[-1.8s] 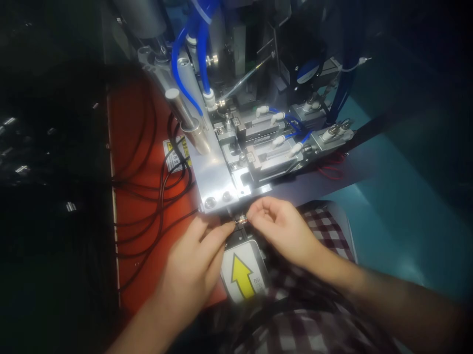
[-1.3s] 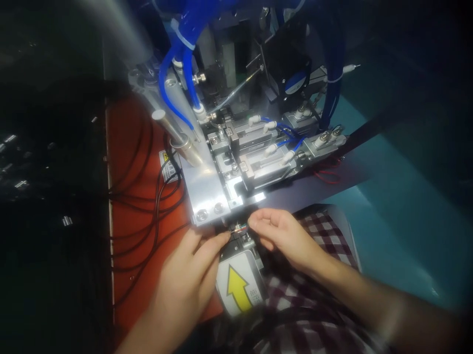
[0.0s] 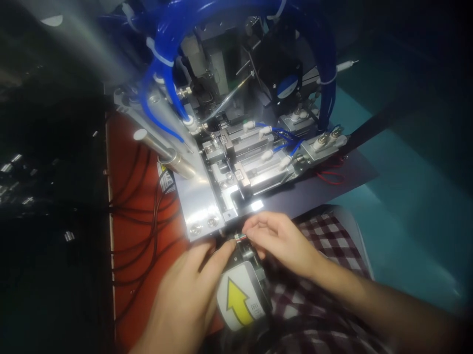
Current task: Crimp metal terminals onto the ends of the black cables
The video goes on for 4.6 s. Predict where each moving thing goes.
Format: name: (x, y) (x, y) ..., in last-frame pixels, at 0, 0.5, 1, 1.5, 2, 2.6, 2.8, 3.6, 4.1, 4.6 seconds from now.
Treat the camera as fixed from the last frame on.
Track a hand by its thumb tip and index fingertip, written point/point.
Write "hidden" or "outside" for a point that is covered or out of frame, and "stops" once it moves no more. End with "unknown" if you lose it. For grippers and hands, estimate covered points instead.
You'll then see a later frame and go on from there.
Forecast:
left hand: (211, 269)/(230, 244) (212, 267)/(230, 245) (210, 270)/(231, 245) (211, 276)/(232, 246) (216, 273)/(233, 245) (216, 274)/(232, 245) (218, 277)/(233, 245) (213, 275)/(231, 247) (214, 275)/(231, 246) (214, 267)/(230, 246)

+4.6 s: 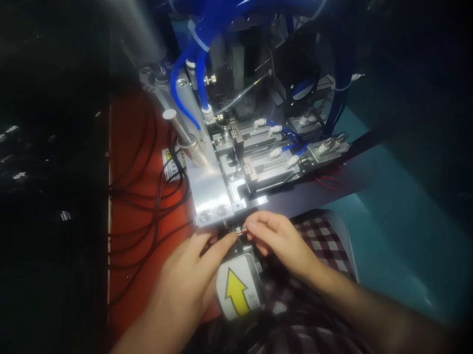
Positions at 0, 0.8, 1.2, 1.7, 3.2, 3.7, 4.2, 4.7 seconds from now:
black cable with stripped end: (239, 233) (242, 231) (242, 229) (235, 234) (232, 235) (230, 236) (227, 240) (206, 248)
left hand: (215, 256)/(232, 237) (212, 255)/(233, 234) (213, 256)/(235, 233) (215, 250)/(229, 239) (201, 261)/(224, 241) (192, 258)/(221, 241) (195, 256)/(216, 245) (182, 274)/(185, 260)
right hand: (245, 223)/(249, 236) (253, 220)/(252, 231) (250, 228)/(252, 235) (240, 223)/(240, 231) (250, 222)/(251, 233) (248, 230)/(249, 235) (244, 227)/(247, 233) (243, 231)/(249, 238)

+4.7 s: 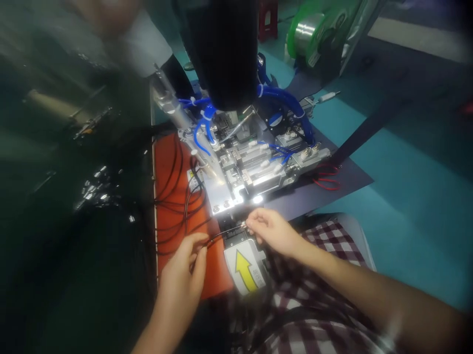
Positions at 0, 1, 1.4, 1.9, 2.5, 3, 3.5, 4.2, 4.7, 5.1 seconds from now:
left hand: (205, 252)/(207, 244) (186, 253)/(206, 242) stops
right hand: (246, 223)/(251, 228) (259, 230)/(249, 231) (253, 238)/(236, 234) (265, 225)/(260, 227) (252, 219)/(257, 226) (261, 229)/(262, 237) (250, 224)/(253, 229) (251, 224)/(252, 228) (254, 217)/(256, 226) (283, 238)/(288, 250)

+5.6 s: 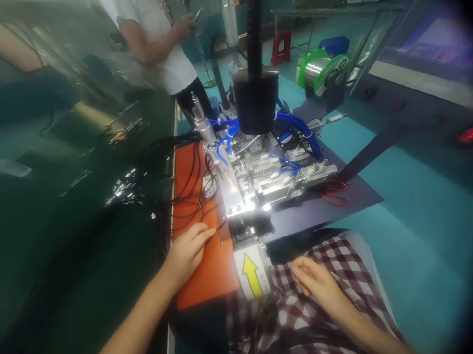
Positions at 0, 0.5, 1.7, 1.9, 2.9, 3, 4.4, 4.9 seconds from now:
black cable with stripped end: hidden hidden outside (263, 331) (265, 311) (261, 309) (266, 309) (267, 313)
left hand: (201, 240)/(215, 235) (201, 231)/(213, 230) (211, 276)/(216, 262) outside (262, 312)/(263, 317) (258, 307)/(258, 315) (266, 308)/(264, 314) (267, 318)/(264, 316)
right hand: (289, 266)/(295, 279) (284, 291)/(292, 303) outside (275, 330)/(264, 323) (278, 308)/(277, 318) (279, 305)/(273, 311) (269, 305)/(274, 320) (275, 305)/(278, 322)

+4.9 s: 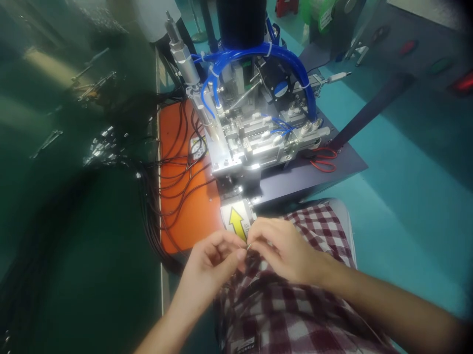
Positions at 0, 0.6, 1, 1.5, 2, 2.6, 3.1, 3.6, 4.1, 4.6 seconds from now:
black cable with stripped end: (246, 249) (245, 242) (244, 242) (242, 241) (242, 240) (240, 246) (238, 237) (243, 244) (245, 246) (244, 248)
left hand: (246, 251)/(244, 252) (244, 244)/(242, 251) (245, 245)/(242, 252) (240, 244)/(240, 245) (242, 245)/(241, 243) (235, 247)/(238, 246) (235, 239)/(237, 240) (241, 245)/(240, 245) (243, 246)/(242, 250) (242, 245)/(242, 252)
right hand: (254, 242)/(256, 254) (258, 243)/(250, 243) (260, 243)/(249, 246) (250, 242)/(252, 251) (252, 237)/(254, 245) (243, 247)/(247, 257) (247, 239)/(250, 247) (248, 248)/(252, 262) (251, 251)/(252, 252) (250, 250)/(253, 257)

